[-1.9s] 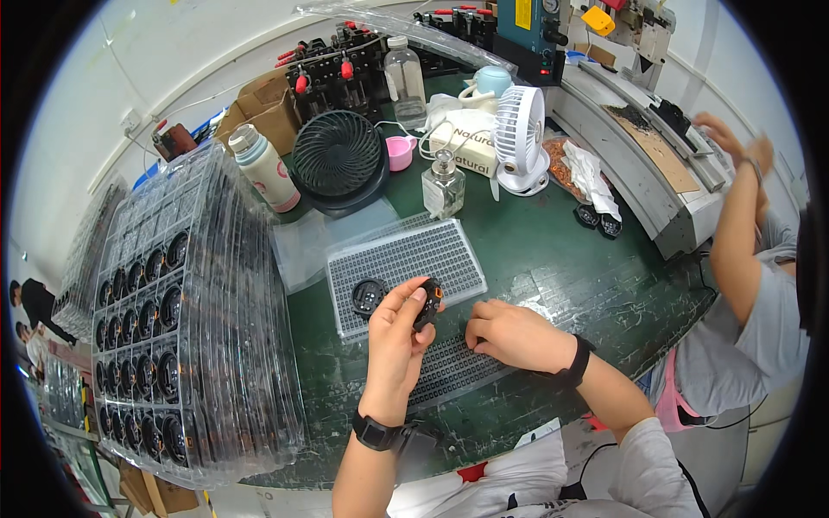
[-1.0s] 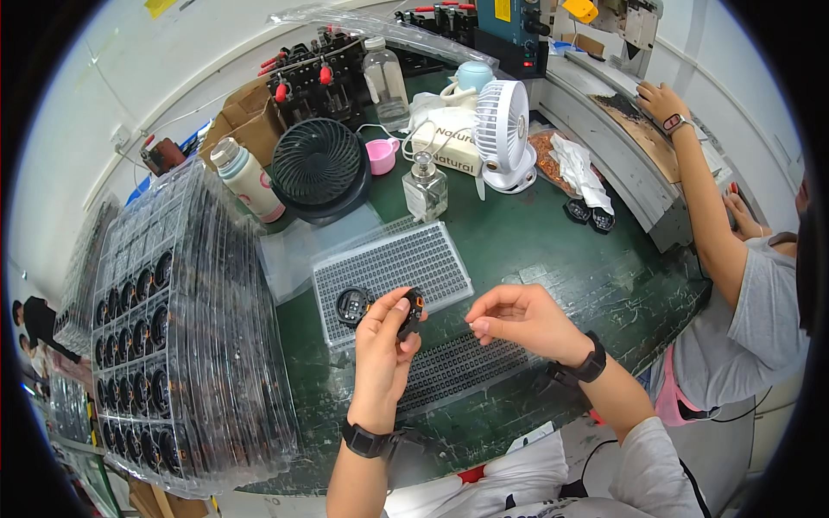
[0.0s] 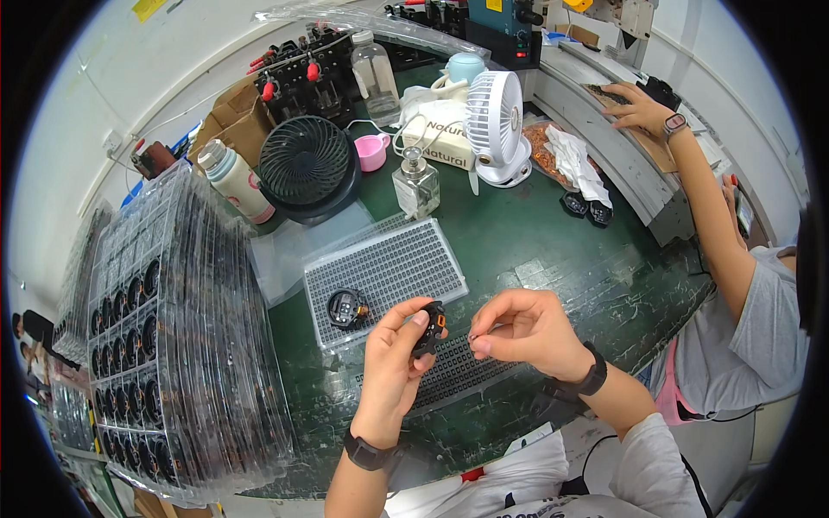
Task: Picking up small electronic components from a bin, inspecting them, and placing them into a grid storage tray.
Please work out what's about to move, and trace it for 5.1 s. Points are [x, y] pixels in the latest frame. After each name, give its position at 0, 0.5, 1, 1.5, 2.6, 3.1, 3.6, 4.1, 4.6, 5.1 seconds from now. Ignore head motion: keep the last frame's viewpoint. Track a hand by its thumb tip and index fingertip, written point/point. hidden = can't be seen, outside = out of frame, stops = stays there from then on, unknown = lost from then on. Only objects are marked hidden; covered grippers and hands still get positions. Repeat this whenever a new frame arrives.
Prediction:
round black housing with orange tab: [431, 326] [439, 329] [446, 330] [449, 331] [450, 334] [449, 334] [455, 337] [337, 309] [345, 306] [344, 307]
left hand: [419, 312]/[429, 301] [428, 313]/[436, 302] [437, 315]/[442, 305] [440, 317]/[444, 306] [441, 319]/[443, 306] [441, 318]/[443, 303] [445, 320]/[446, 304] [319, 292]/[319, 281] [331, 287]/[326, 278] [438, 346]/[433, 326]
right hand: [480, 347]/[481, 330] [480, 332]/[478, 316] [478, 324]/[469, 318] [477, 327]/[469, 321] [474, 333]/[471, 323] [477, 338]/[479, 308] [480, 341]/[479, 311] [491, 314]/[491, 301] [499, 326]/[495, 313] [497, 333]/[493, 321]

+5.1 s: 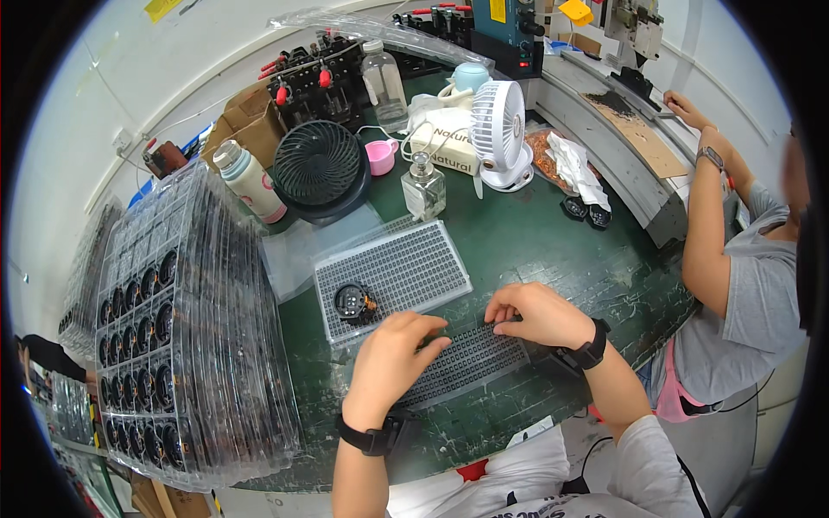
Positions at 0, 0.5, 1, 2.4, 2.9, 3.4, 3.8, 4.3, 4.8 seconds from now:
left hand: [443, 340]/[438, 321] [453, 351]/[442, 333] [452, 350]/[450, 332] [446, 351]/[457, 330] unknown
right hand: [500, 329]/[495, 318] [494, 329]/[492, 318] [493, 326]/[493, 318] [486, 325]/[487, 320] [489, 323]/[489, 321] [491, 316]/[492, 317] [510, 315]/[509, 311] [508, 309]/[508, 304] [506, 307]/[505, 304]

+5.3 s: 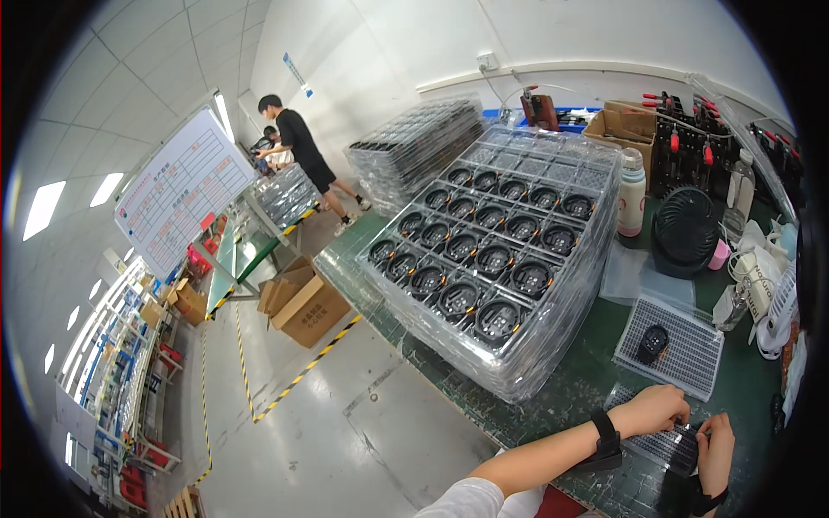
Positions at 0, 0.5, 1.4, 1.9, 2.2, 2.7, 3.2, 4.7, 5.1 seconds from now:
round black housing with orange tab: hidden hidden [723, 487] [728, 470] [699, 398] [686, 386] [687, 401] stops
left hand: [668, 429]/[678, 421] [666, 426]/[679, 418] [664, 423]/[679, 410] [678, 420]/[689, 410] [685, 432]/[693, 387] [690, 383]/[694, 376] [689, 385]/[694, 386] stops
right hand: [704, 439]/[709, 433] [693, 439]/[696, 435] [714, 498]/[718, 497] [719, 489]/[725, 480] [694, 425]/[701, 417] [714, 413]/[719, 407] [704, 414]/[702, 411] [692, 419]/[695, 415] [690, 420]/[698, 419]

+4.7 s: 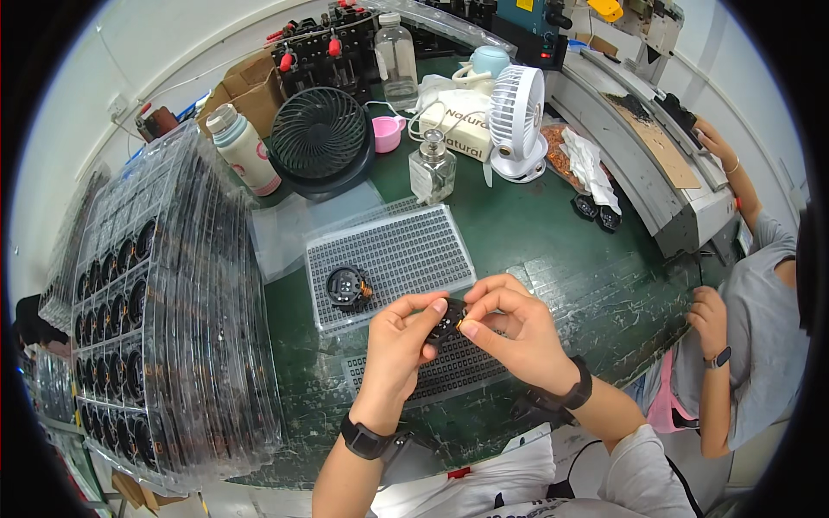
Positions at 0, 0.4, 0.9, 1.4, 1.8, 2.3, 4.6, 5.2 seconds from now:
round black housing with orange tab: [447, 320] [443, 320] [447, 320] [443, 323] [333, 286] [348, 284] stops
left hand: [440, 300]/[445, 296] [436, 298]/[442, 293] [438, 298]/[443, 289] [430, 296]/[434, 290] [313, 266]/[311, 267] [333, 264]/[322, 257] outside [348, 470]/[379, 480]
right hand: [468, 328]/[468, 322] [465, 333]/[476, 324] [467, 336]/[490, 321] [465, 339]/[488, 320] [462, 321]/[470, 304] [458, 325]/[463, 309] [477, 265]/[466, 265] [474, 258]/[466, 259]

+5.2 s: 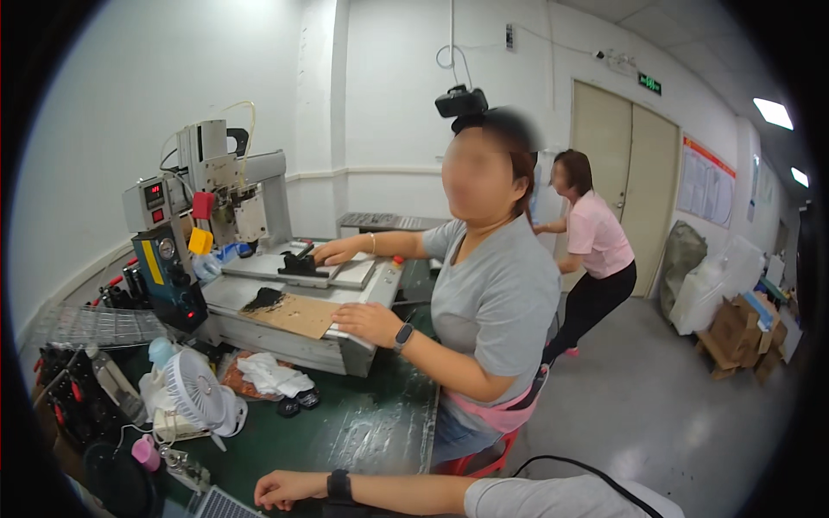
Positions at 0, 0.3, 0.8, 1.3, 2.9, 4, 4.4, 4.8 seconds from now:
right hand: [261, 500]/[260, 504] [264, 494]/[263, 497] [262, 495]/[260, 499] [264, 494]/[262, 499] [271, 490]/[266, 494] [272, 464]/[272, 468] stops

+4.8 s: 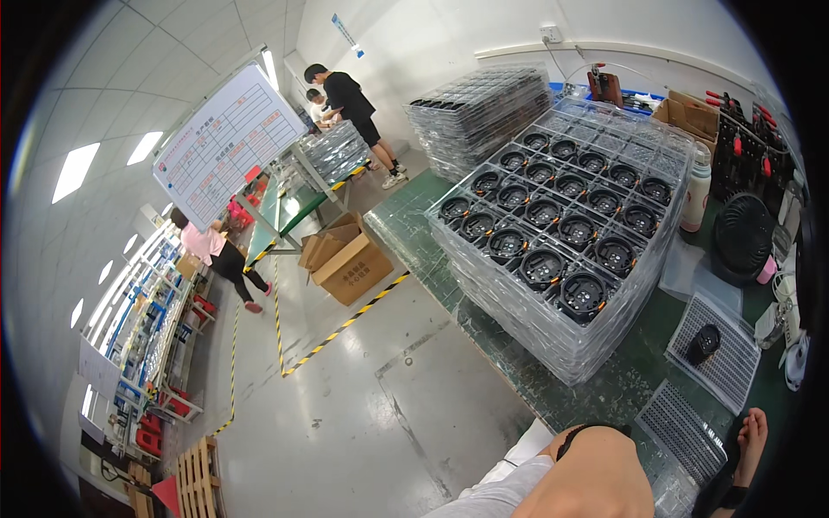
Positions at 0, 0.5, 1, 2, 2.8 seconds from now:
left hand: outside outside outside [540, 397]/[538, 402] outside
right hand: [753, 413]/[750, 412] [754, 413]/[750, 412] [751, 413]/[748, 412] [734, 406]/[730, 401] [735, 412]/[732, 408]

